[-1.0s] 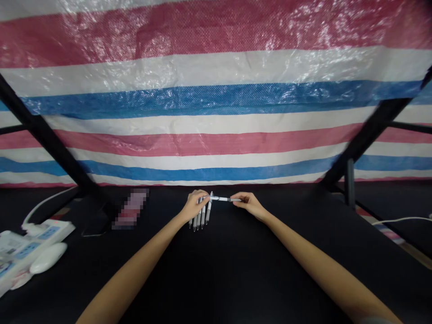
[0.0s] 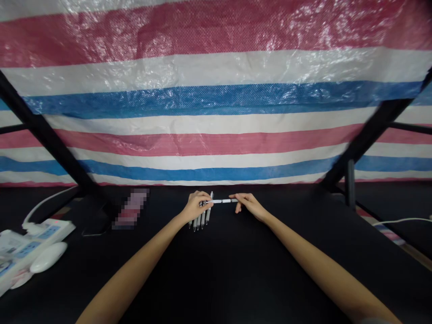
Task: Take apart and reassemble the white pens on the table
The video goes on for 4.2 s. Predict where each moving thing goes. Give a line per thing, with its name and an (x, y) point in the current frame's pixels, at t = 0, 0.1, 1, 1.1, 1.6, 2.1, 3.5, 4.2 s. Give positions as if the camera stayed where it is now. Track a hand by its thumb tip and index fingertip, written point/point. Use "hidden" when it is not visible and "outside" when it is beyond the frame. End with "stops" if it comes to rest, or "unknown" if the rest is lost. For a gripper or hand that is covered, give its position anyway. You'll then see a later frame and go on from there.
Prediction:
white pen with grey grip: (220, 201) (220, 200) (220, 199) (219, 197) (219, 197) (219, 198) (220, 200) (198, 205)
left hand: (212, 203)/(213, 202) (212, 201)/(213, 201) (211, 200)/(212, 201) (210, 198)/(211, 199) (209, 198)/(210, 199) (209, 197)/(210, 199) (211, 199)/(213, 199) (192, 183)/(192, 180)
right hand: (235, 194)/(228, 197) (236, 193)/(229, 193) (237, 191)/(234, 206) (236, 192)/(230, 198) (235, 194)/(236, 201) (233, 199)/(233, 197) (235, 194)/(240, 208) (238, 191)/(234, 204)

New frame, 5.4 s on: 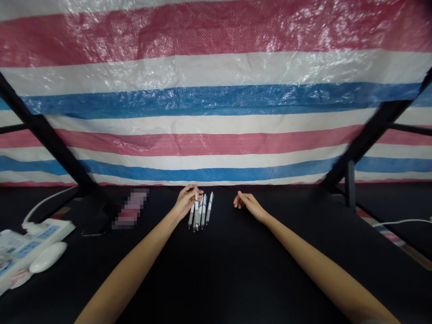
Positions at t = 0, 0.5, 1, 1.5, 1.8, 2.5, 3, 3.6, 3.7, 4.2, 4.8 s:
white pen with grey grip: (196, 208) (196, 208) (194, 206) (194, 207) (194, 207) (194, 208) (195, 209) (193, 212) (193, 212) (206, 212) (228, 212)
white pen with grey grip: (191, 215) (191, 215) (191, 215) (191, 215) (191, 215) (191, 215) (191, 215) (191, 215) (191, 215) (205, 213) (226, 212)
bunch of white pens: (203, 212) (203, 212) (203, 212) (203, 212) (203, 212) (203, 212) (203, 212) (203, 212) (203, 212) (215, 210) (236, 210)
left hand: (198, 187)/(197, 187) (198, 188)/(197, 189) (194, 186)/(193, 184) (195, 187)/(194, 186) (195, 186)/(194, 186) (196, 187)/(195, 186) (197, 187)/(197, 186) (198, 196)/(198, 192) (192, 205)/(194, 198) (201, 215)/(208, 207) (225, 213)/(228, 207)
right hand: (238, 191)/(235, 204) (238, 191)/(234, 204) (238, 191)/(234, 204) (237, 191)/(234, 205) (238, 191)/(234, 204) (238, 191)/(234, 205) (237, 191)/(234, 204) (238, 191)/(234, 205) (238, 191)/(234, 204) (241, 188)/(238, 200) (247, 185)/(242, 193)

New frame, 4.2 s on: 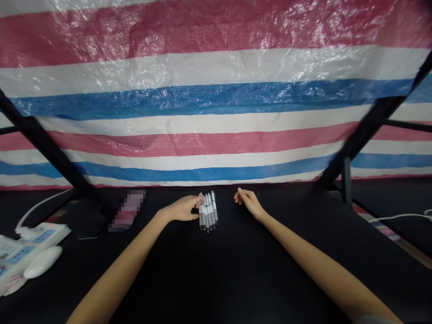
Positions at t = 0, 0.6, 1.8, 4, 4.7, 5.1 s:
white pen with grey grip: (204, 212) (226, 211) (232, 211) stops
white pen with grey grip: (200, 213) (223, 211) (229, 210) stops
bunch of white pens: (211, 211) (234, 210) (239, 210) stops
left hand: (199, 215)/(205, 207) (223, 213)/(225, 206) (225, 214)/(227, 208) (138, 202)/(132, 186) (137, 205)/(136, 187) (138, 205)/(135, 188)
right hand: (238, 187)/(235, 199) (244, 184)/(240, 192) stops

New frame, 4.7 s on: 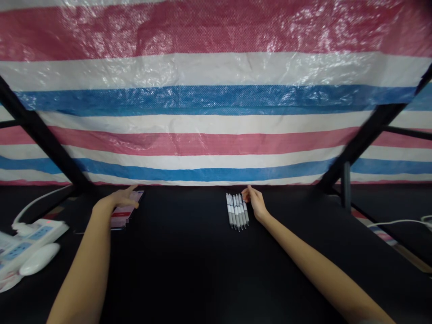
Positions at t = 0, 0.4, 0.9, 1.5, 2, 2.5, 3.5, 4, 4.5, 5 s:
right hand: (249, 184)/(243, 194) (249, 184)/(242, 194) (249, 184)/(243, 194) (249, 184)/(242, 194) (247, 185)/(241, 194) (246, 185)/(241, 195) (246, 185)/(241, 195) (232, 197)/(237, 207) (226, 208)/(232, 210) (226, 208)/(232, 210)

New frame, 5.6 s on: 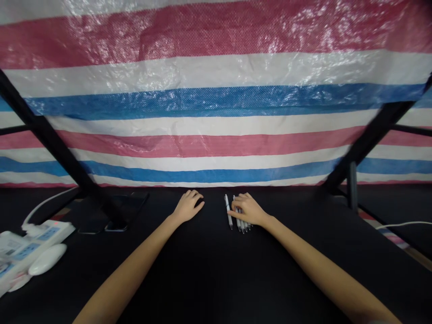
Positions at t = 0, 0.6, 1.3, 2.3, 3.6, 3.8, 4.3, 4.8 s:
white pen with grey grip: (228, 212) (225, 209) (219, 205) (213, 202) stops
right hand: (228, 212)/(236, 213) (226, 214)/(233, 219) (223, 207)/(226, 210) (219, 203)/(220, 203) stops

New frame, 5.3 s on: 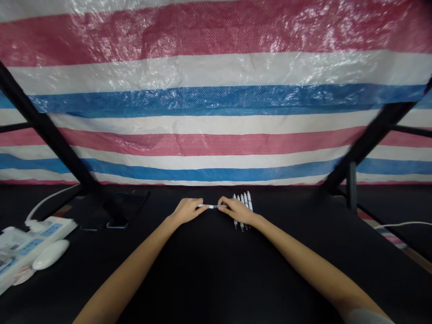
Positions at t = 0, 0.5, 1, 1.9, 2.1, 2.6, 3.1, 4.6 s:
white pen with grey grip: (211, 206) (207, 206) (204, 200) (207, 200) (207, 200) (210, 202) (216, 206) (214, 204)
left hand: (208, 205)/(200, 209) (207, 206)/(195, 210) (203, 198)/(190, 207) (202, 197)/(200, 202) (202, 197)/(200, 202) (205, 199)/(203, 203) (212, 206)/(213, 208) (210, 206)/(210, 205)
right hand: (219, 208)/(219, 207) (226, 207)/(217, 205) (228, 201)/(222, 202) (228, 201)/(221, 201) (227, 201)/(220, 202) (227, 202)/(220, 202) (225, 207)/(222, 204) (224, 207)/(225, 207)

